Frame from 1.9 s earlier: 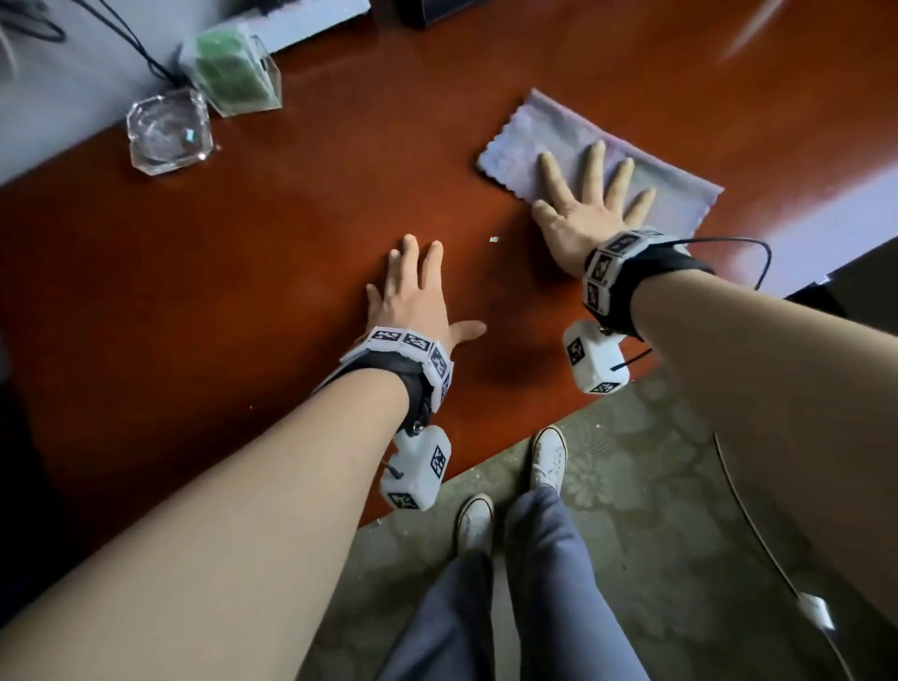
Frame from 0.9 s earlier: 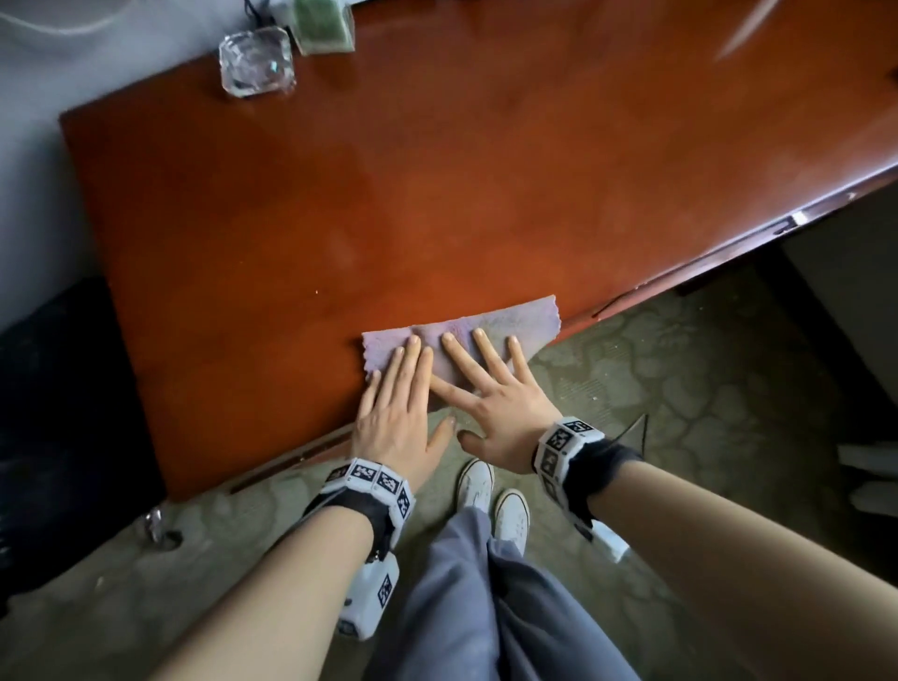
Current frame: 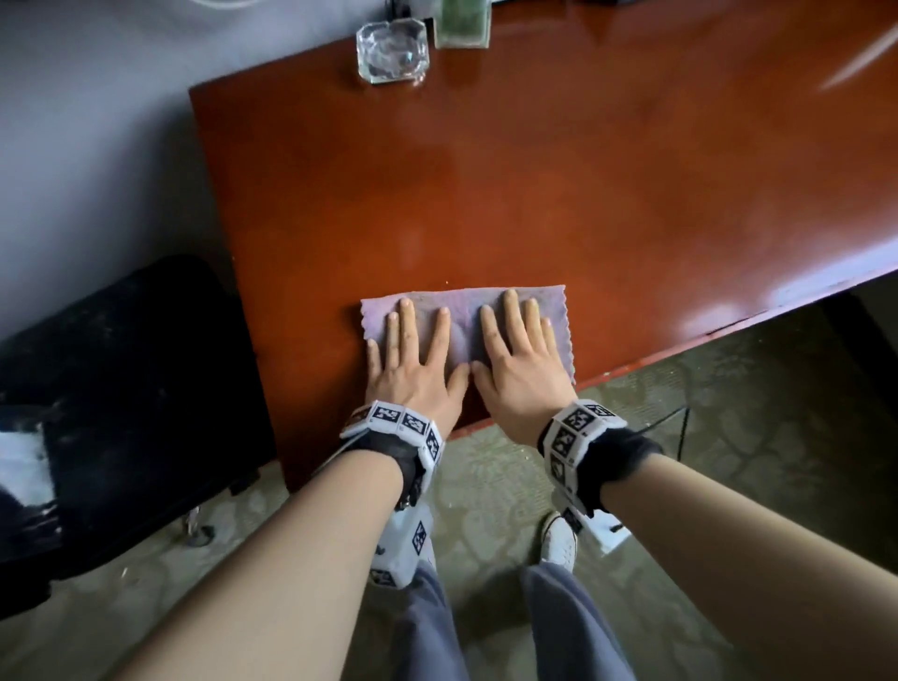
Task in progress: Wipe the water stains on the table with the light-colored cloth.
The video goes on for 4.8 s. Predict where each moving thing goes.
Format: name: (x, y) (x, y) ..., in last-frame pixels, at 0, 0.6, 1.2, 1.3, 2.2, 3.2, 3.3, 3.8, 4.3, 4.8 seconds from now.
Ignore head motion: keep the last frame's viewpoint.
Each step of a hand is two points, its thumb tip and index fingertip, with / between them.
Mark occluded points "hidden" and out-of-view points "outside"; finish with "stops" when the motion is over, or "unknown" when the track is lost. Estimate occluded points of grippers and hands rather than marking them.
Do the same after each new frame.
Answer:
light lavender cloth: (466, 333) (409, 286) (403, 262) (398, 255) (419, 141) (540, 149) (600, 157) (555, 121) (649, 130) (712, 145)
left hand: (465, 363)/(437, 306) (395, 304)/(401, 256) (360, 276)/(367, 220) (345, 256)/(365, 215) (354, 162)/(321, 109) (451, 190)/(462, 106) (468, 197)/(481, 101) (498, 128)/(496, 105) (491, 132)/(497, 99) (476, 139)/(497, 90)
right hand: (478, 359)/(491, 305) (405, 317)/(423, 259) (371, 273)/(383, 219) (355, 271)/(373, 213) (409, 165)/(396, 110) (523, 149)/(530, 110) (582, 158)/(598, 120) (535, 132)/(540, 88) (623, 127)/(649, 94) (691, 133)/(723, 112)

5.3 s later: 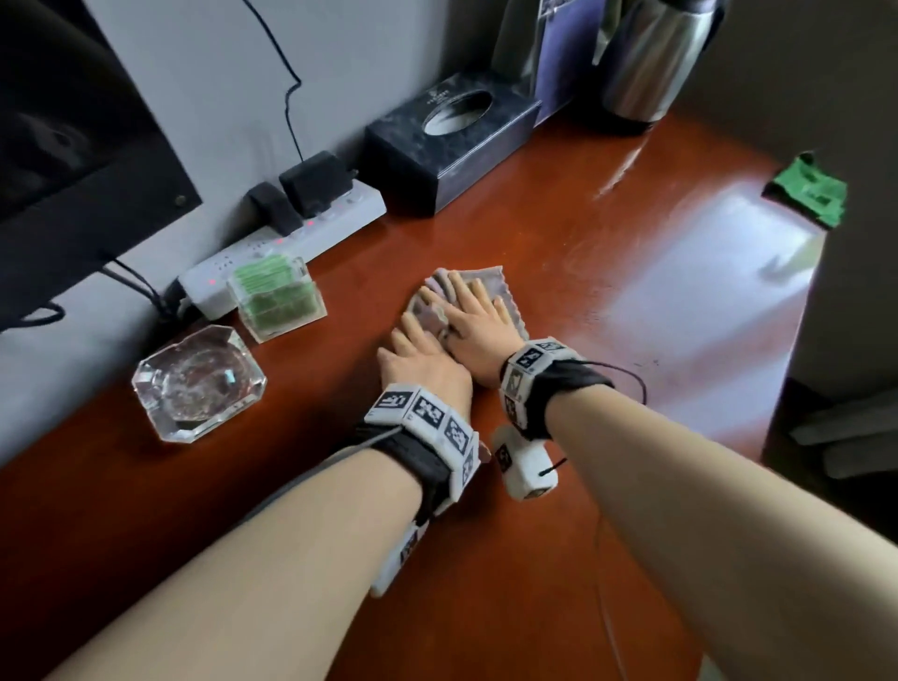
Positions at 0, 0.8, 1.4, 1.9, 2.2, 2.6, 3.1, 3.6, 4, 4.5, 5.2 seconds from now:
light lavender cloth: (463, 309) (511, 271) (567, 223) (515, 288) (542, 248) (398, 276) (381, 281) (376, 397) (367, 395) (128, 567) (90, 614)
left hand: (449, 388)/(416, 327) (428, 342)/(404, 295) (421, 347)/(405, 294) (473, 424)/(408, 306) (475, 422)/(411, 313) (444, 431)/(407, 325) (413, 470)/(391, 369) (344, 428)/(356, 390) (399, 459)/(390, 401) (159, 622)/(149, 546) (135, 649)/(113, 573)
right hand: (450, 331)/(427, 283) (482, 281)/(482, 234) (538, 225)/(550, 192) (492, 305)/(472, 259) (515, 255)/(514, 218) (379, 294)/(352, 251) (362, 299)/(331, 257) (361, 398)/(324, 341) (439, 376)/(439, 330) (434, 528)/(427, 456) (356, 658)/(387, 543)

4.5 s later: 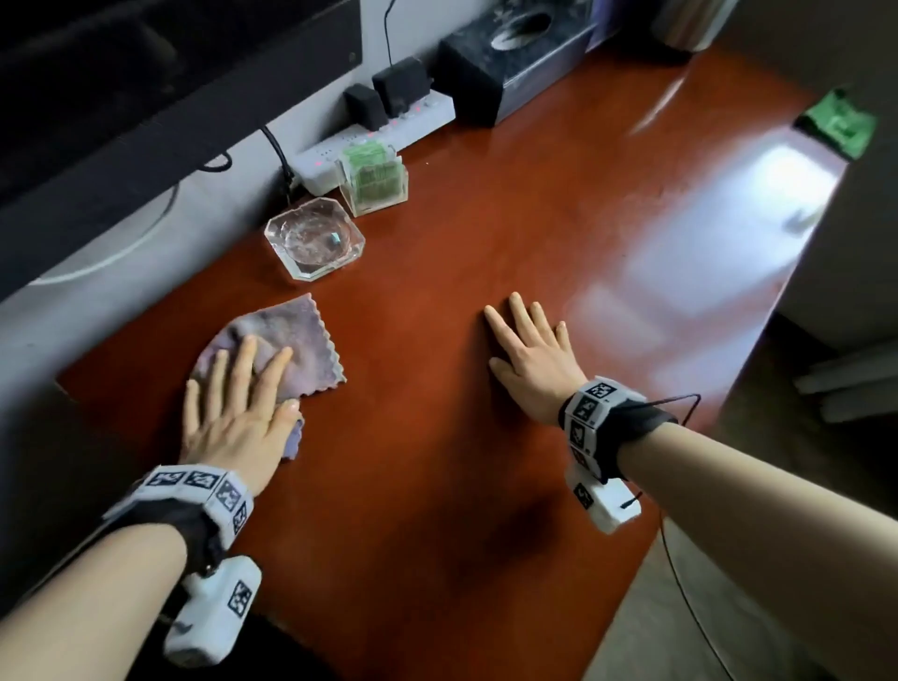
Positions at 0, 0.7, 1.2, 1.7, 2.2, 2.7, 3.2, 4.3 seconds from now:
light lavender cloth: (269, 365) (252, 385) (277, 455) (188, 361) (218, 399) (442, 495) (493, 502) (440, 414)
left hand: (291, 406)/(282, 354) (282, 413)/(264, 362) (317, 503)/(296, 446) (232, 390)/(200, 350) (262, 428)/(232, 385) (497, 550)/(460, 499) (513, 583)/(453, 509) (354, 438)/(293, 345)
right hand: (494, 357)/(490, 305) (439, 430)/(461, 359) (439, 426)/(449, 374) (373, 440)/(367, 362) (385, 442)/(366, 368) (516, 457)/(476, 399) (488, 540)/(454, 474) (391, 436)/(394, 360)

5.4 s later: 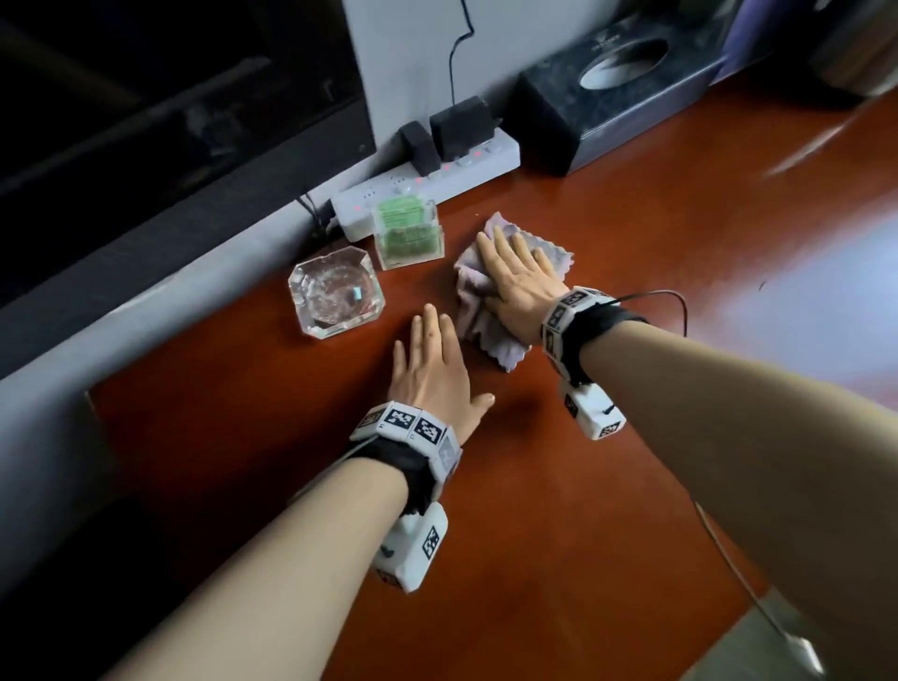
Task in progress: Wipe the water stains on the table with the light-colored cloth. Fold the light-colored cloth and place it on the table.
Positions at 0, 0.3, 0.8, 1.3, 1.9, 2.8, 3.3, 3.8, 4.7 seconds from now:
light lavender cloth: (508, 285) (542, 255) (718, 300) outside (759, 424) hidden hidden outside outside
left hand: (494, 388)/(441, 310) (548, 359)/(495, 290) (678, 344)/(641, 277) (716, 348)/(678, 272) (719, 465)/(704, 423) unknown
right hand: (493, 296)/(482, 237) (544, 262)/(512, 217) (693, 308)/(702, 253) (883, 290)/outside (748, 399)/(725, 391) unknown

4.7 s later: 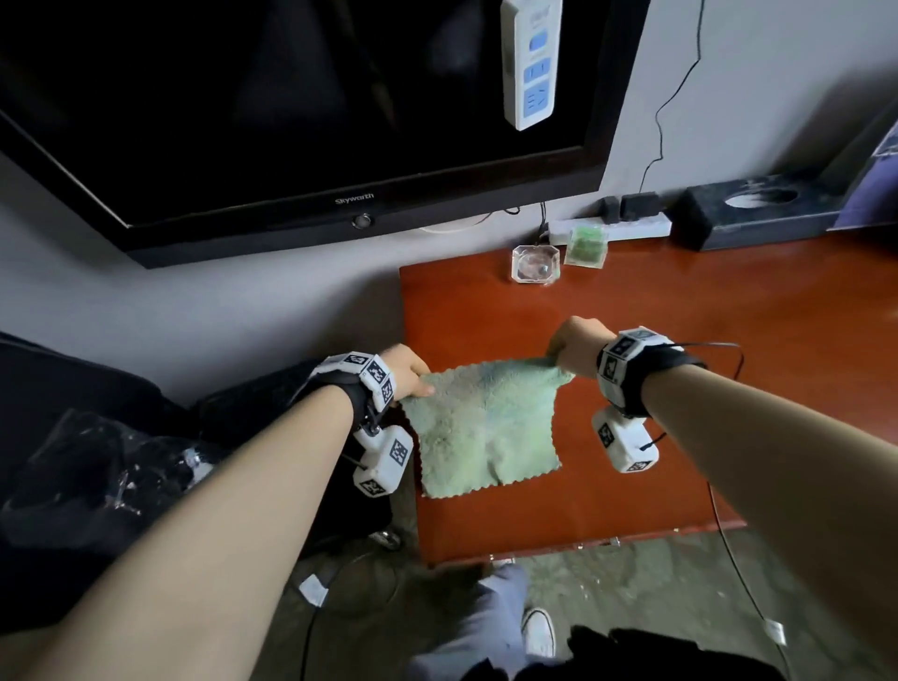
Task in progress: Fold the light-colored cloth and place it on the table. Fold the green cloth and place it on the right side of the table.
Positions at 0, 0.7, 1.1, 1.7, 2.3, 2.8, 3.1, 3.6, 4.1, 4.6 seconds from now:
light lavender cloth: (487, 424) (480, 412) (487, 416) (482, 422) (452, 427) (451, 427) (437, 390) (448, 362) hidden hidden
left hand: (433, 388)/(425, 375) (432, 436)/(442, 430) (474, 419)/(479, 422) (550, 453)/(537, 440) (433, 457)/(426, 466) (442, 451)/(439, 424) (433, 415)/(423, 383) (446, 356)/(450, 350) outside outside
right hand: (561, 355)/(553, 359) (553, 413)/(531, 422) (558, 380)/(542, 382) (532, 381)/(530, 381) (434, 397)/(443, 407) (461, 416)/(459, 411) (457, 380)/(446, 370) (520, 346)/(508, 344) outside outside

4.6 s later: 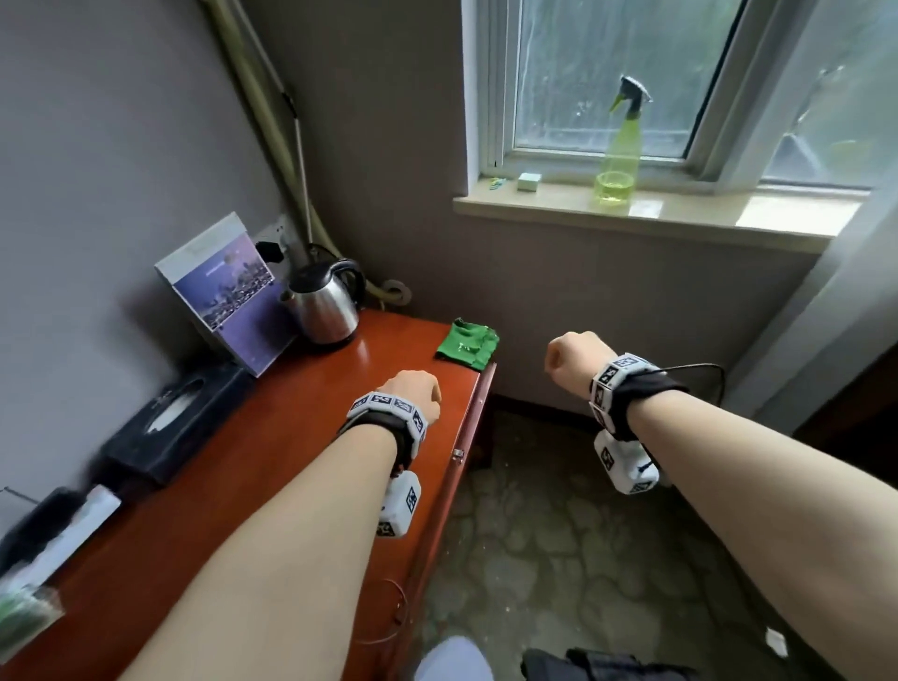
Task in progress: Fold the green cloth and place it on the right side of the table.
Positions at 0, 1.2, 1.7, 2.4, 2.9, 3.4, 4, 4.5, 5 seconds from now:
green cloth: (469, 344) (468, 337) (478, 318) (453, 279) (458, 290) (436, 296) (402, 312) (386, 320) (337, 332)
left hand: (431, 403)/(441, 402) (475, 348)/(469, 351) (450, 316)/(451, 319) (442, 295)/(434, 291) (443, 303)/(440, 302) (391, 309)/(390, 311) (384, 343)/(382, 351) (338, 360)/(338, 360) (271, 371)/(274, 364)
right hand: (557, 368)/(549, 378) (482, 336)/(475, 335) (478, 295)/(468, 297) (443, 255)/(446, 255) (440, 260)/(438, 259) (436, 260)/(427, 267) (380, 266)/(382, 271) (391, 262)/(387, 275) (358, 276)/(348, 289)

